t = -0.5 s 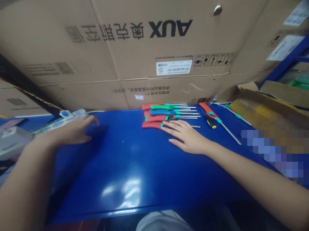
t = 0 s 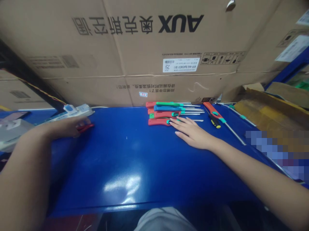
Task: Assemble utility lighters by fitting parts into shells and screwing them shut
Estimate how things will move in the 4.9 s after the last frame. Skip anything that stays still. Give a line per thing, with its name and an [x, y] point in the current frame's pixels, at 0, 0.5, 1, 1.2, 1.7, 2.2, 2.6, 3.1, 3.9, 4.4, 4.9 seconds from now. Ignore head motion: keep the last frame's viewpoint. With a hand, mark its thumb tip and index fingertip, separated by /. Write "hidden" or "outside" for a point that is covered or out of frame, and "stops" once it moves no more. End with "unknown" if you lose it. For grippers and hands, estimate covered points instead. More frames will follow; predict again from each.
red lighter shell half: [80, 128] [109, 139] [161, 153] [161, 149] [164, 140] [168, 141] [168, 155] [167, 151] stops
red lighter shell half: [81, 130] [110, 142] [161, 157] [161, 152] [165, 143] [163, 138] [165, 140] [165, 140] [159, 136] stops
metal lighter nozzle with green collar and wires: [243, 117] [243, 117] [243, 117] [243, 117] [243, 117] [243, 117] [243, 117] [243, 117] [243, 117] [236, 114] [235, 109]
left hand: [76, 131]/[89, 125] [110, 144]/[120, 130] [168, 165]/[170, 151] [164, 159]/[167, 145] [158, 148]/[160, 136] [158, 147]/[160, 136] [160, 148]/[161, 136] [154, 152]/[162, 144] [156, 149]/[162, 142] [158, 157]/[166, 149] [154, 152]/[161, 148]
right hand: [176, 134]/[168, 123] [176, 134]/[169, 123] [170, 162]/[168, 156] [171, 157]/[174, 156] [177, 146]/[179, 145] [182, 135]/[185, 139] [179, 150]/[190, 151] [180, 148]/[178, 146] [206, 112]/[207, 113] [229, 114]/[232, 113] [225, 105]/[227, 103]

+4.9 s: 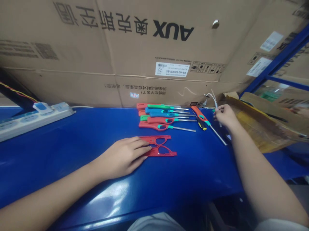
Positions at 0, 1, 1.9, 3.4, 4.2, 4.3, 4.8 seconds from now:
metal lighter nozzle with green collar and wires: [218, 113] [181, 138] [178, 146] [174, 153] [177, 141] [177, 140] [183, 145]
left hand: [146, 156]/[153, 151] [149, 153]/[150, 149] [148, 150]/[147, 150] [156, 160]/[158, 155] [144, 139]/[151, 146] [143, 137]/[150, 146] [149, 150]/[153, 146]
right hand: [210, 109]/[212, 108] [173, 142]/[175, 141] [172, 154]/[172, 155] [165, 159]/[163, 159] [172, 144]/[168, 145] [172, 145]/[168, 145] [177, 151]/[173, 153]

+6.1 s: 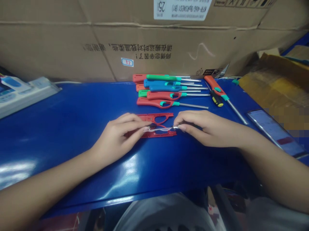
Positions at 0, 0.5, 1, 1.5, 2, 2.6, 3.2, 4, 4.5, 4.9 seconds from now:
right hand: [179, 128]/[175, 130] [181, 128]/[168, 128] [179, 134]/[174, 130] [179, 134]/[174, 131] [180, 134]/[173, 133] [182, 135]/[174, 133] [181, 133]/[174, 132] [181, 129]/[171, 130] [177, 129]/[175, 132] [176, 132]/[177, 134]

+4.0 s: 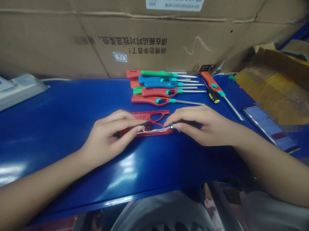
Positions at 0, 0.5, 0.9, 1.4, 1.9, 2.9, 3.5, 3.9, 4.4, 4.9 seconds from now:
metal lighter nozzle with green collar and wires: [191, 124] [190, 122] [189, 123] [187, 125] [186, 123] [182, 130] [178, 137] [176, 137] [183, 131] [180, 126]
left hand: [140, 129]/[147, 122] [141, 131]/[148, 125] [141, 130]/[149, 125] [143, 131]/[148, 127] [142, 131]/[148, 128] [144, 139]/[153, 128] [151, 142]/[155, 137] [152, 145]/[155, 143] [166, 141]/[163, 139] [164, 135]/[166, 128]
right hand: [176, 127]/[166, 128] [172, 127]/[171, 130] [171, 130]/[173, 132] [168, 131]/[171, 130] [171, 127]/[170, 130] [166, 133]/[168, 141] [161, 143]/[159, 143] [160, 144]/[159, 146] [165, 139]/[171, 141] [167, 132]/[172, 130]

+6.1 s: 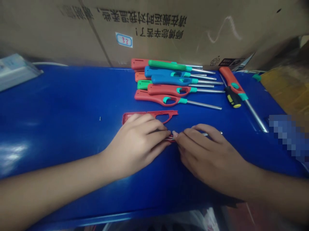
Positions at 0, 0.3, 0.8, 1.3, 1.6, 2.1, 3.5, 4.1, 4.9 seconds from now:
red lighter shell half: [162, 139] [162, 139] [155, 142] [149, 143] [149, 143] [149, 143] [146, 137] stops
metal lighter nozzle with green collar and wires: [188, 135] [189, 136] [192, 139] [190, 140] [188, 137] [185, 138] [183, 138] stops
left hand: [169, 141]/[170, 137] [171, 142]/[171, 138] [168, 150]/[171, 136] [149, 159]/[145, 152] [147, 154]/[146, 151] [145, 144]/[147, 143] [141, 135]/[145, 133] [138, 141]/[146, 129] [137, 145]/[149, 136]
right hand: [184, 150]/[176, 150] [177, 141]/[180, 147] [175, 140]/[182, 139] [174, 142]/[180, 140] [178, 137]/[180, 143] [175, 134]/[171, 137] [174, 135]/[168, 141] [174, 135]/[168, 142] [160, 145]/[154, 141]

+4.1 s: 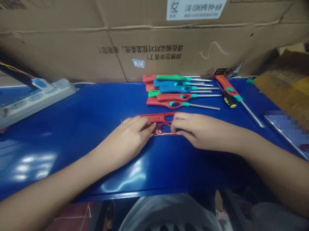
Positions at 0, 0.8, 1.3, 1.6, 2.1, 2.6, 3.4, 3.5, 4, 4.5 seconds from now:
metal lighter nozzle with green collar and wires: [187, 131] [187, 131] [187, 129] [186, 130] [187, 130] [189, 130] [191, 130] [191, 130] [191, 129] [193, 128]
left hand: [152, 135]/[157, 127] [152, 138]/[160, 132] [152, 139]/[160, 133] [147, 141]/[158, 129] [148, 140]/[159, 129] [146, 140]/[160, 127] [146, 140]/[165, 134] stops
right hand: [180, 130]/[176, 136] [169, 137]/[164, 135] [164, 132]/[164, 133] [166, 128]/[167, 126] [165, 128]/[169, 128] [167, 119]/[169, 124] [185, 131]/[186, 132] [184, 131]/[188, 131] [184, 131]/[193, 130] [184, 131]/[189, 129]

